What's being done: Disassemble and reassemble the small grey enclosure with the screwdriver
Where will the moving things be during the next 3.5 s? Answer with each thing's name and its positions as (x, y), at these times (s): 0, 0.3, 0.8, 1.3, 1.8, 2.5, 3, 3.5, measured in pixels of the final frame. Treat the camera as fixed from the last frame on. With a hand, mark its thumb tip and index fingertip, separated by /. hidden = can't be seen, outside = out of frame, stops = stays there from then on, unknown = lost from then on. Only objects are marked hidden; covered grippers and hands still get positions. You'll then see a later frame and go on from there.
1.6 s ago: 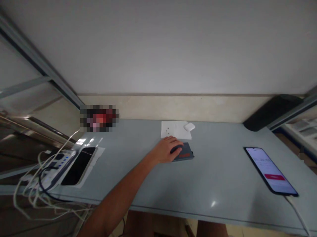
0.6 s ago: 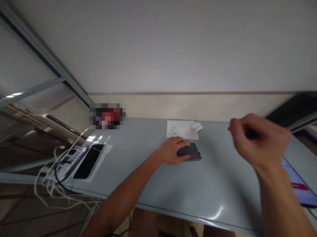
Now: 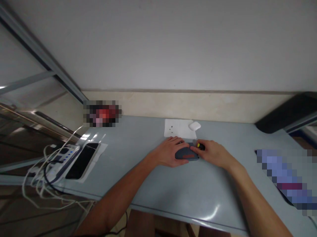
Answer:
grey enclosure cover with orange lettering: (186, 151) (186, 152) (192, 150) (206, 149) stops
black and yellow screwdriver: (201, 146) (199, 146) (204, 144) (221, 143) (229, 139) (209, 136) (205, 137) (203, 139)
left hand: (188, 164)/(189, 150) (188, 162)/(189, 150) (189, 163)/(189, 147) (175, 150)/(184, 146) (180, 150)/(184, 147) (185, 158)/(188, 148) stops
right hand: (191, 147)/(195, 152) (192, 149)/(195, 152) (195, 149)/(201, 151) (208, 147)/(216, 150) (238, 119)/(227, 126) (223, 122)/(212, 127) (214, 125)/(206, 132) (206, 130)/(201, 137)

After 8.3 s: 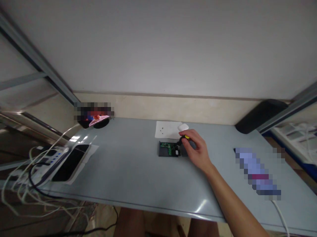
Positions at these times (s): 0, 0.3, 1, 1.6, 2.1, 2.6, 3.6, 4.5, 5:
right hand: (183, 139)/(178, 136) (185, 137)/(179, 134) (181, 129)/(179, 131) (183, 132)/(181, 130) (184, 131)/(181, 127) (187, 130)/(182, 130) (184, 132)/(183, 131) (183, 132)/(181, 130) (186, 131)/(184, 134)

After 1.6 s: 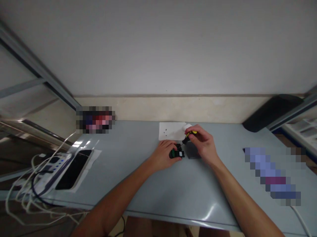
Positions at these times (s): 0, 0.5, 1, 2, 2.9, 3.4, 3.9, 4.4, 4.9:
right hand: (189, 134)/(186, 132) (190, 133)/(187, 128) (193, 132)/(187, 132) (190, 134)/(189, 133) (190, 134)/(187, 132) (193, 133)/(190, 135) (188, 136)/(189, 135) (193, 131)/(191, 130) (196, 129)/(192, 129)

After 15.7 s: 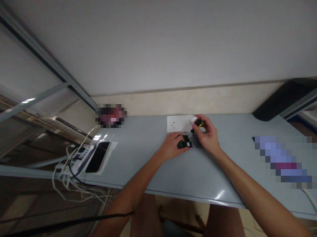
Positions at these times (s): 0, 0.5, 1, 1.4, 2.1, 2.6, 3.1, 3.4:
right hand: (194, 125)/(195, 116) (195, 125)/(196, 117) (194, 126)/(194, 118) (195, 127)/(193, 125) (198, 124)/(194, 123) (198, 123)/(195, 120) (199, 123)/(199, 121) (199, 125)/(200, 124)

